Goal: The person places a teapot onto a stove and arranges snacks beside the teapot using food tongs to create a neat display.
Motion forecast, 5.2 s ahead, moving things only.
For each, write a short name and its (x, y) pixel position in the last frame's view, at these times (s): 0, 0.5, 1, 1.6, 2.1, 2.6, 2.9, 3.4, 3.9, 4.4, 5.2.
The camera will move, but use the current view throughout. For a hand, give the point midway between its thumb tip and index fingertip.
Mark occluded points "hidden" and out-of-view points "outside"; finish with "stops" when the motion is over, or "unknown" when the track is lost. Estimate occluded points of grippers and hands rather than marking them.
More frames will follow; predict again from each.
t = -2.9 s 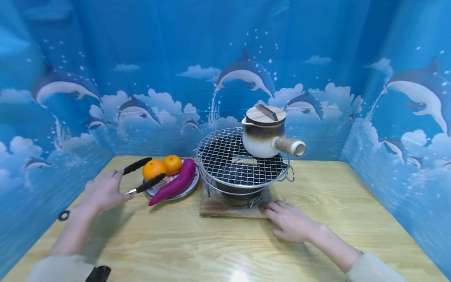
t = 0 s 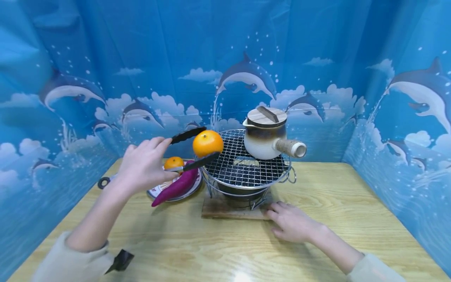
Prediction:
black-tipped metal tongs: (177, 169) (184, 172) (196, 177) (212, 182) (219, 184) (228, 183) (231, 183) (230, 184) (230, 184) (229, 184) (226, 188)
orange mandarin: (208, 145) (217, 148) (230, 153) (247, 161) (254, 164) (262, 165) stops
left hand: (174, 157) (182, 159) (194, 163) (212, 169) (218, 170) (227, 170) (231, 171) (231, 172) (230, 172) (229, 172) (226, 172)

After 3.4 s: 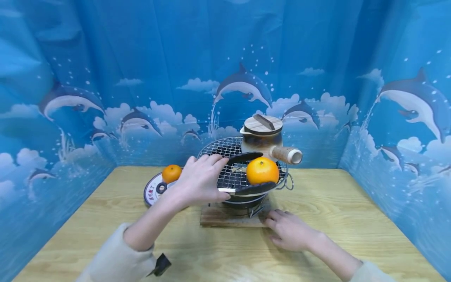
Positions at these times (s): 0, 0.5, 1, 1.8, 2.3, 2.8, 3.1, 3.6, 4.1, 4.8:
black-tipped metal tongs: (228, 190) (228, 191) (227, 191) (224, 194) (213, 188) (205, 186) (199, 186) (186, 179) (172, 178) (159, 179)
left hand: (229, 178) (228, 178) (227, 178) (224, 179) (213, 174) (203, 172) (198, 172) (184, 167) (169, 167) (155, 170)

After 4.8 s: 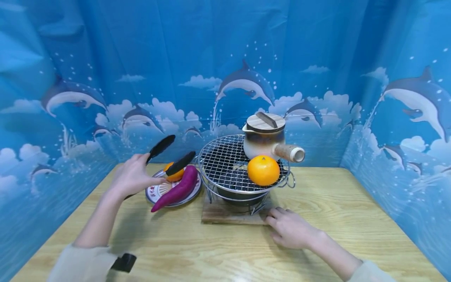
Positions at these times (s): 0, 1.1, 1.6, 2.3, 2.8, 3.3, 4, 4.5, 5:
black-tipped metal tongs: (161, 176) (156, 186) (154, 189) (152, 190) (156, 191) (158, 190) (151, 183) (145, 170) (154, 165)
orange mandarin: (173, 172) (173, 172) (173, 172) (173, 172) (173, 172) (173, 172) (168, 162) (165, 146) (181, 137)
left hand: (157, 167) (149, 179) (147, 183) (147, 182) (151, 183) (152, 184) (146, 178) (139, 165) (148, 156)

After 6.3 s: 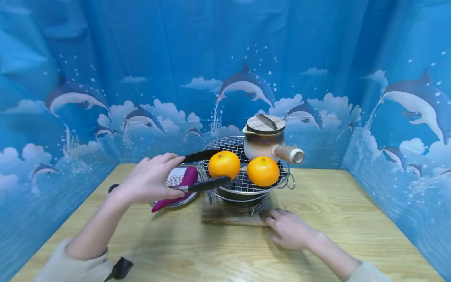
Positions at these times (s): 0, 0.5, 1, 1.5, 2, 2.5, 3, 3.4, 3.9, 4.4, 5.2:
black-tipped metal tongs: (181, 188) (185, 192) (186, 191) (187, 192) (188, 191) (189, 196) (184, 198) (175, 193) (163, 184) (155, 185) (158, 193)
orange mandarin: (224, 166) (228, 171) (229, 172) stops
left hand: (183, 176) (187, 179) (188, 179) (189, 180) (190, 180) (191, 182) (186, 182) (177, 179) (163, 173) (153, 174) (152, 183)

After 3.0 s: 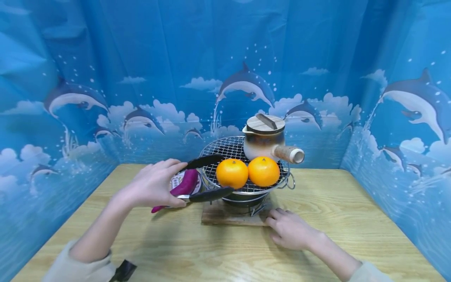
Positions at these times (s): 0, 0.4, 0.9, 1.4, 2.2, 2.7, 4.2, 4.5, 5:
black-tipped metal tongs: (184, 198) (175, 194) (163, 185) (155, 185) (157, 193) (161, 197) (165, 204) stops
left hand: (186, 183) (177, 180) (163, 173) (153, 174) (152, 184) (156, 188) (161, 197) stops

